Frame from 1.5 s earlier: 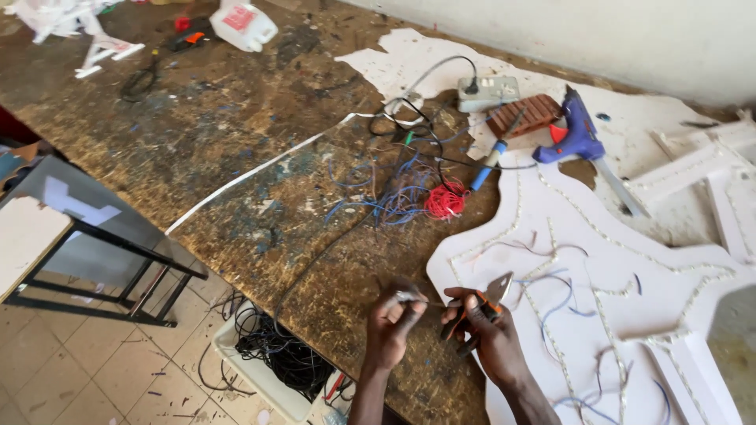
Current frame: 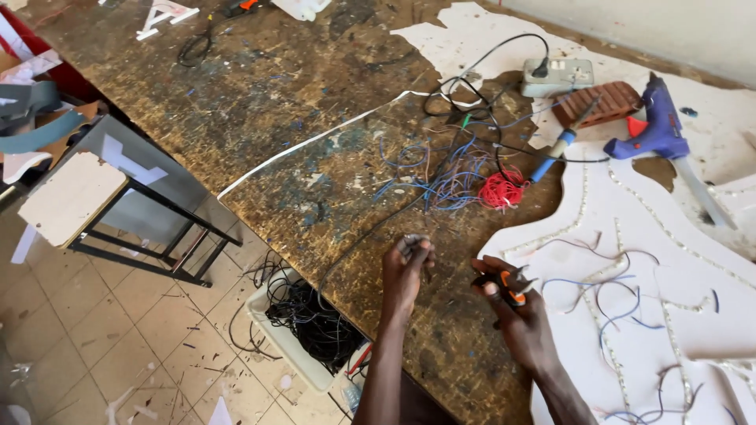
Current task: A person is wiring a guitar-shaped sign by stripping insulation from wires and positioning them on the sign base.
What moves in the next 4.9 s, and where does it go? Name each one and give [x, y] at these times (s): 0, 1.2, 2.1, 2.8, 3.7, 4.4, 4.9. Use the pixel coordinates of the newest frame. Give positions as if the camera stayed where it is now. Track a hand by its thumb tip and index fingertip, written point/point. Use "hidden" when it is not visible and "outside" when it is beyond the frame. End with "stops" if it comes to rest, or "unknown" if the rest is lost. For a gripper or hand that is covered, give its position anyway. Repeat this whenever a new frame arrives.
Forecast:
orange and black pliers: [512, 283] [471, 292] [474, 291] [474, 293] [479, 288] [501, 256] [549, 225]
blue wire piece: hidden hidden hidden hidden hidden [452, 235] [504, 253]
left hand: [426, 242]/[430, 241] [451, 216]/[449, 214] [411, 208]/[412, 201] [423, 216]/[425, 205] [438, 222]/[438, 220] [459, 252]/[462, 250] [485, 279]/[486, 269]
right hand: [487, 284]/[483, 260] [454, 287]/[444, 272] [458, 288]/[445, 274] [458, 294]/[446, 277] [458, 281]/[451, 264] [481, 252]/[469, 252] [508, 223]/[507, 224]

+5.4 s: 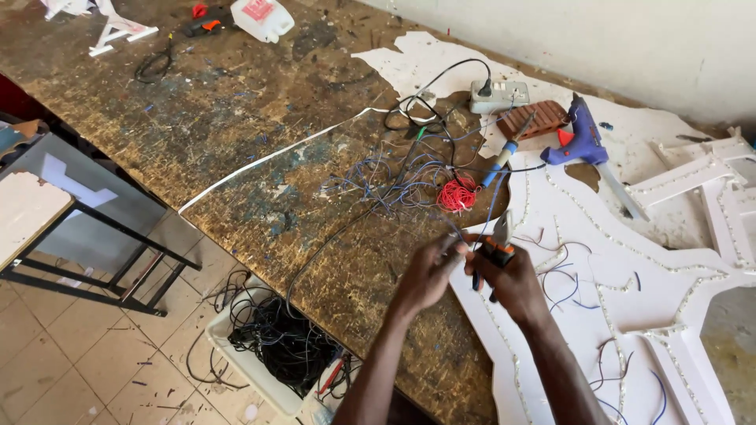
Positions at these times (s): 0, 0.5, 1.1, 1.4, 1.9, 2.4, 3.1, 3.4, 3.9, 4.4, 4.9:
orange and black pliers: [497, 247] [514, 320] [552, 383] [525, 374] [579, 349] [547, 323] [545, 330] [555, 330] [540, 329] [561, 327] [553, 327]
blue wire piece: [491, 207] [481, 304] [501, 344] [467, 339] [489, 334] [538, 261] [545, 265] [545, 275] [498, 250] [441, 228] [514, 261]
left hand: [465, 249]/[475, 246] [483, 276]/[493, 292] [480, 289]/[501, 288] [476, 293]/[484, 298] [491, 301]/[495, 297] [548, 331]/[550, 332] [543, 327]/[542, 322] [545, 307]/[552, 301] [520, 290]/[527, 297] [463, 256]/[469, 269] [493, 299]/[495, 311]
right hand: [464, 253]/[463, 263] [487, 340]/[483, 338] [512, 389]/[505, 387] [497, 382]/[491, 375] [553, 349]/[531, 330] [543, 313]/[530, 306] [543, 328]/[545, 313] [538, 320]/[544, 313] [506, 325]/[526, 330] [541, 317]/[545, 301] [529, 351]/[519, 299]

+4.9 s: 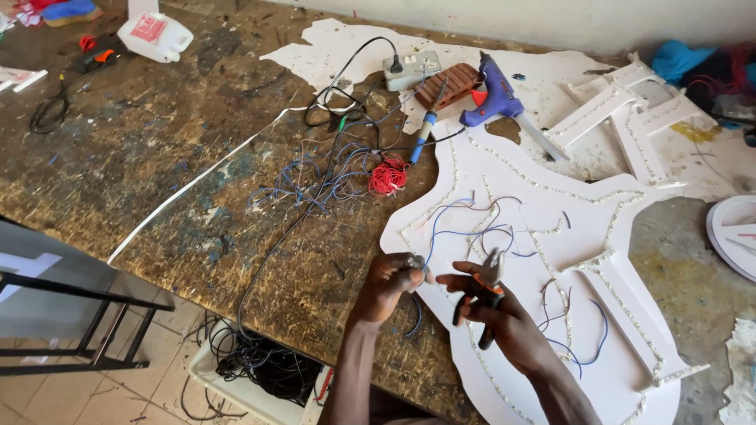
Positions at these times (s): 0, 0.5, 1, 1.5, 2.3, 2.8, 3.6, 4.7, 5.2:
orange and black pliers: [488, 283] [480, 261] [467, 273] [476, 260] [486, 263] [454, 272] [540, 295] [451, 289] [463, 297]
blue wire piece: [435, 230] [452, 255] [444, 246] [452, 257] [426, 205] [426, 221] [453, 203] [496, 184] [496, 184]
blue wire piece: [417, 319] [417, 319] [417, 319] [417, 319] [417, 319] [417, 319] [417, 319] [417, 346] [417, 370]
left hand: [421, 272]/[429, 283] [428, 294]/[434, 304] [426, 285]/[433, 295] [430, 296]/[433, 308] [461, 251]/[446, 230] [427, 250]/[436, 255] [446, 219]/[437, 196] [430, 299]/[433, 295] [441, 301]/[448, 301]
right hand: [469, 312]/[454, 264] [462, 286]/[449, 257] [454, 300]/[442, 266] [452, 274]/[444, 249] [454, 288]/[466, 274] [439, 299]/[443, 284] [521, 295]/[518, 278] [451, 282]/[446, 267] [441, 301]/[458, 273]

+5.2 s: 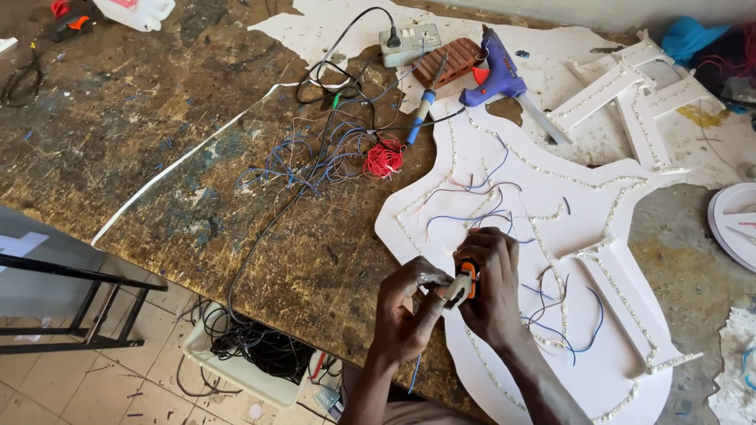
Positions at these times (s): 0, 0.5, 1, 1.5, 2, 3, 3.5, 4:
orange and black pliers: [464, 283] [462, 278] [458, 271] [475, 268] [467, 259] [476, 250] [466, 256] [472, 243]
blue wire piece: [417, 360] [413, 368] [426, 359] [482, 336] [426, 197] [452, 217] [449, 224] [452, 237]
left hand: [443, 288]/[449, 287] [447, 288]/[446, 291] [444, 282]/[447, 284] [452, 279]/[464, 273] [428, 222]/[428, 249] [433, 244]/[441, 255] [433, 245]/[443, 256] [439, 253]/[438, 269]
right hand: [441, 287]/[459, 258] [457, 262]/[459, 256] [470, 256]/[460, 249] [461, 281]/[448, 257] [445, 265]/[449, 260] [456, 280]/[457, 229] [454, 285]/[446, 245] [454, 260]/[448, 241]

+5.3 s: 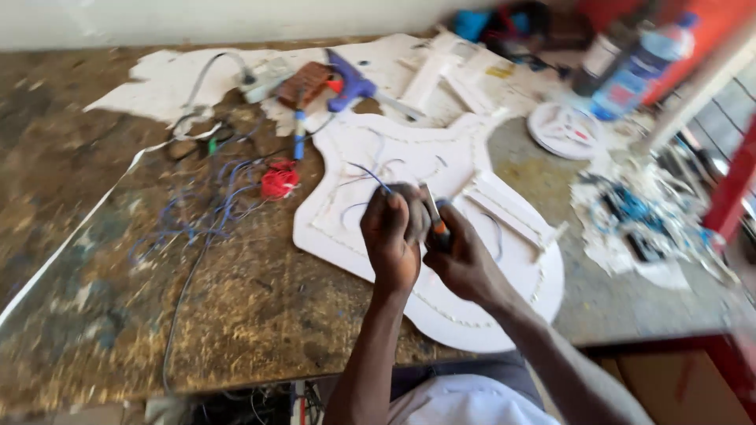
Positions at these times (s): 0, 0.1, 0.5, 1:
orange and black pliers: [437, 222] [450, 214] [464, 245] [531, 207]
blue wire piece: [376, 179] [382, 173] [355, 211] [394, 182]
left hand: [396, 192]/[420, 198] [406, 182]/[427, 185] [371, 193]/[390, 201] [395, 194]/[402, 213]
right hand: [436, 252]/[429, 231] [444, 241]/[433, 212] [443, 253]/[452, 234] [509, 219]/[506, 195]

